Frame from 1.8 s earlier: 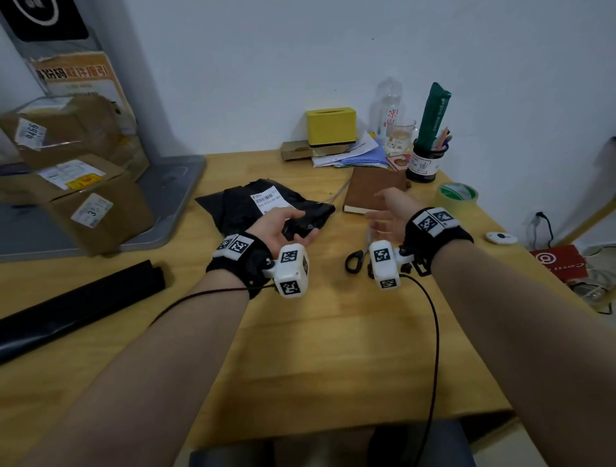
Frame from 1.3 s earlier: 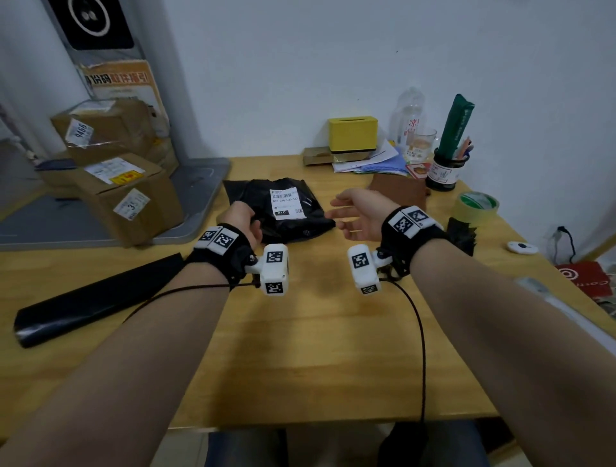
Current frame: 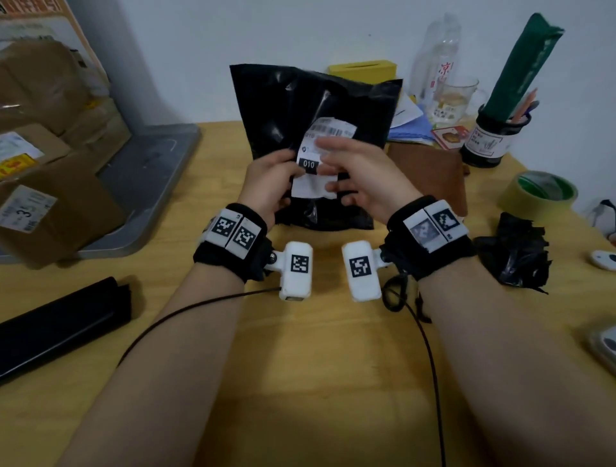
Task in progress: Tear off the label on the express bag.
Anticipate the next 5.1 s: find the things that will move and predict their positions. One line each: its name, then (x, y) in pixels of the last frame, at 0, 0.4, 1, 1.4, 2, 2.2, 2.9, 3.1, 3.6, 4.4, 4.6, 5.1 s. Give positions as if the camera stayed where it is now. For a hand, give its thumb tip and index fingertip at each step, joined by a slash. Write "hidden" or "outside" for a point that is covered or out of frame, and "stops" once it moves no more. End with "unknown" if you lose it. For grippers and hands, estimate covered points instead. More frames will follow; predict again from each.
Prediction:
crumpled black express bag: (313, 140) (324, 134) (332, 147) (328, 150) (342, 153) (351, 159) (337, 149) (340, 144) (336, 134) (328, 114) (325, 114) (321, 114)
white shipping label: (321, 159) (340, 156) (332, 172) (326, 165) (344, 171) (357, 176) (346, 168) (346, 162) (345, 156) (339, 137) (338, 135) (337, 133)
left hand: (300, 172)/(306, 153) (315, 141)/(322, 147) (309, 149)/(317, 157) (318, 106)/(314, 72) (336, 130)/(339, 132) (330, 127)/(333, 136) (317, 130)/(323, 131) (317, 125)/(324, 128) (309, 122)/(315, 125) (296, 118)/(303, 122) (294, 117)/(300, 121) (290, 117)/(296, 123)
right hand: (325, 156)/(317, 143) (330, 136)/(327, 128) (357, 122)/(354, 108) (341, 109)/(338, 115) (336, 112)/(335, 125) (333, 113)/(334, 115) (320, 129)/(325, 136) (326, 126)/(326, 134) (335, 125)/(329, 131) (340, 123)/(335, 132) stops

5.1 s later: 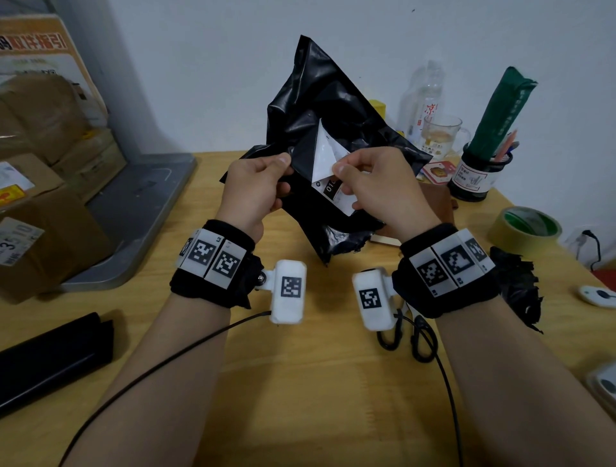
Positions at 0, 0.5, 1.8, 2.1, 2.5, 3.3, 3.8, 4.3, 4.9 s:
crumpled black express bag: (316, 152) (307, 154) (295, 155) (293, 154) (291, 153) (279, 152) (270, 149) (252, 146) (246, 152)
white shipping label: (331, 170) (329, 171) (323, 172) (324, 171) (326, 171) (327, 165) (334, 155) (336, 149) (342, 152)
left hand: (286, 154)/(292, 160) (277, 152)/(284, 156) (260, 153)/(269, 152) (259, 153)/(266, 151) (256, 154)/(264, 151) (240, 152)/(248, 148) (222, 154)/(232, 150) (209, 164)/(220, 151) (199, 168)/(208, 153)
right hand: (337, 162)/(332, 171) (339, 162)/(335, 171) (345, 170)/(343, 178) (347, 171)/(344, 179) (350, 171)/(347, 180) (358, 169)/(354, 178) (368, 159)/(365, 167) (378, 157)/(373, 165) (392, 153)/(383, 161)

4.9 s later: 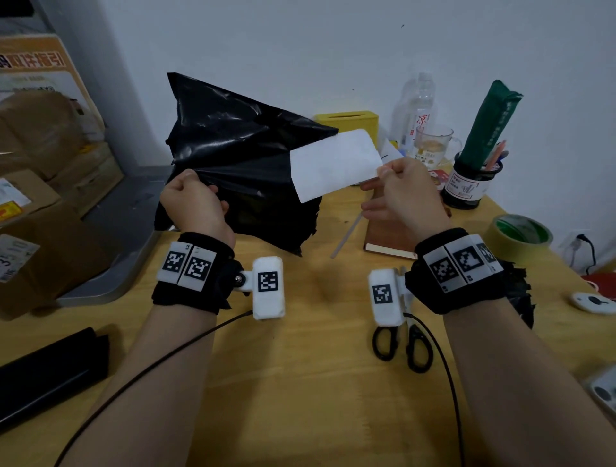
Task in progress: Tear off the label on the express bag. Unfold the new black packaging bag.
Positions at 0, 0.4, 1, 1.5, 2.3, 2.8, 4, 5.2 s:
crumpled black express bag: (241, 166) (242, 175) (249, 235) (249, 235) (249, 235) (249, 235) (249, 235) (284, 224)
white shipping label: (335, 165) (354, 160) (343, 174) (344, 233) outside outside outside outside
left hand: (194, 182)/(203, 167) (196, 188)/(199, 175) (277, 175)/(278, 165) (336, 242)/(321, 231) outside outside outside (286, 238)/(294, 234)
right hand: (383, 165)/(375, 173) (396, 160)/(388, 168) (368, 144)/(363, 152) (363, 193)/(357, 212) outside outside outside (311, 263)/(315, 218)

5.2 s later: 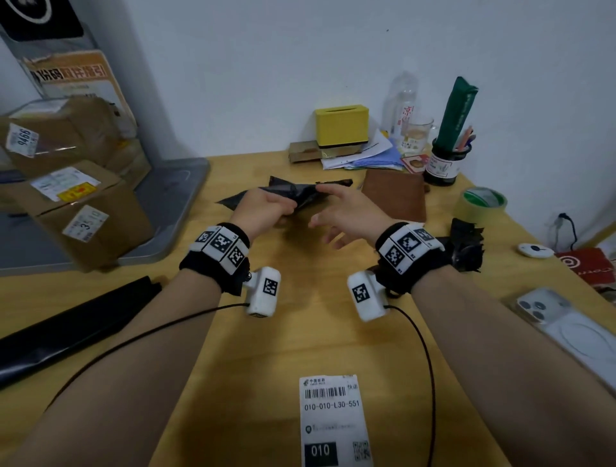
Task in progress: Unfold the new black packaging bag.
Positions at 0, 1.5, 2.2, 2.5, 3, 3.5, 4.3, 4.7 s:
crumpled black express bag: (292, 195) (462, 232) stops
roll of black packaging bags: (69, 330) (69, 330) (53, 342) (164, 309) (270, 285) (273, 257) (287, 212) (291, 235)
left hand: (293, 204)/(299, 202) (271, 240)/(275, 234) (159, 300)/(135, 303) (226, 289)/(205, 286) (284, 305)/(265, 282) (271, 252)/(268, 241) (270, 227)/(274, 207) (262, 218)/(264, 203)
right hand: (312, 221)/(315, 189) (344, 233)/(328, 241) (282, 252)/(287, 255) (285, 250)/(289, 253) (311, 258)/(317, 269) (295, 238)/(299, 238) (300, 213)/(294, 220) (314, 219)/(307, 217)

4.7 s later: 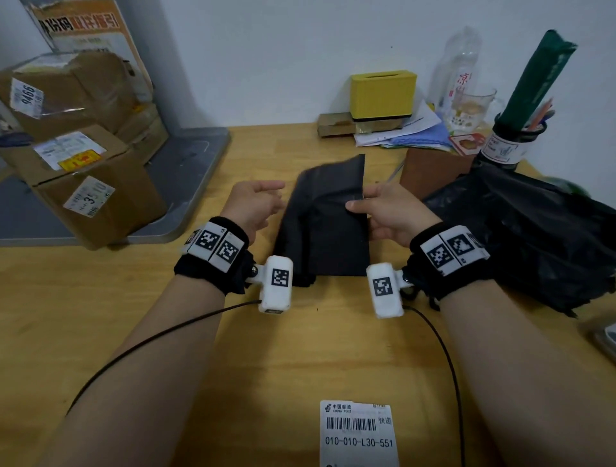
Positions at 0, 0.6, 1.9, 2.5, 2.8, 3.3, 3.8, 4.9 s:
roll of black packaging bags: (318, 223) (311, 230) (311, 235) (309, 236) (313, 237) (288, 223) (183, 170) (70, 298)
flat black packaging bag: hidden hidden hidden hidden (342, 230) (325, 208) (264, 221) (274, 312)
left hand: (285, 201)/(288, 184) (322, 194)/(327, 194) (326, 200)/(329, 207) (320, 204)/(321, 214) (311, 213)/(323, 207) (243, 179)/(235, 154) (125, 127)/(61, 81) (124, 210)/(90, 216)
right hand: (346, 206)/(337, 203) (333, 184)/(327, 196) (331, 197)/(329, 205) (323, 198)/(327, 220) (330, 213)/(346, 225) (351, 159)/(349, 173) (340, 132)/(342, 145) (322, 162)/(321, 167)

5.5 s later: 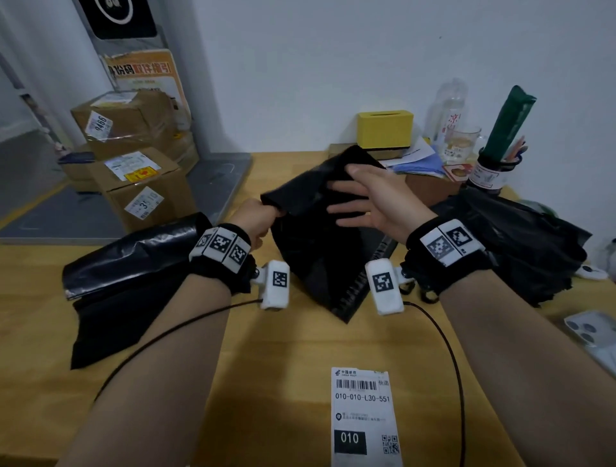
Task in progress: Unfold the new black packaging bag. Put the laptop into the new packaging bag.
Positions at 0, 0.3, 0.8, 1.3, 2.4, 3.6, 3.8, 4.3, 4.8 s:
flat black packaging bag: (325, 236) (318, 200) (334, 220) (334, 220) (334, 220) (334, 220) (342, 223) (329, 217) (329, 217)
brown notebook: (429, 191) (429, 191) (429, 191) (429, 191) (341, 172) (370, 165) (377, 162) (390, 154) (380, 160)
left hand: (281, 213)/(278, 217) (280, 177)/(274, 179) (350, 193)/(355, 188) (406, 209)/(398, 209) (304, 193)/(298, 197) (313, 226)/(315, 222) (313, 239)/(314, 240) (312, 243)/(307, 238) (323, 252)/(315, 243)
right hand: (349, 169)/(341, 172) (348, 191)/(343, 192) (381, 188)/(379, 191) (421, 204)/(432, 213) (363, 188)/(358, 201) (391, 172)/(386, 175) (399, 170)/(392, 173) (410, 164)/(402, 165) (404, 168)/(397, 171)

